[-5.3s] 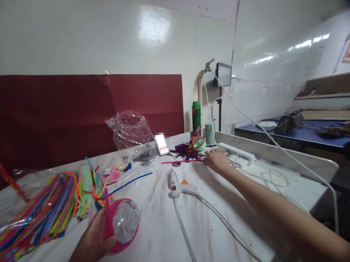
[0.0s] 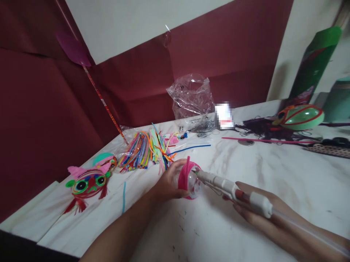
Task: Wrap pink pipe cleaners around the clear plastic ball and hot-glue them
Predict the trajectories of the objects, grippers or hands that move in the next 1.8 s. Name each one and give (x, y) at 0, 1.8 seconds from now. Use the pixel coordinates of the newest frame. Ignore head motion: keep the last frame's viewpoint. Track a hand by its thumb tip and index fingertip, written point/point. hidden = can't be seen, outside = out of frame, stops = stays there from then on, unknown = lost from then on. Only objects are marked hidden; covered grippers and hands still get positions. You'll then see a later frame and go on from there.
white hot glue gun: (232, 192) (236, 185)
right hand: (233, 202)/(236, 209) (237, 195)/(228, 197)

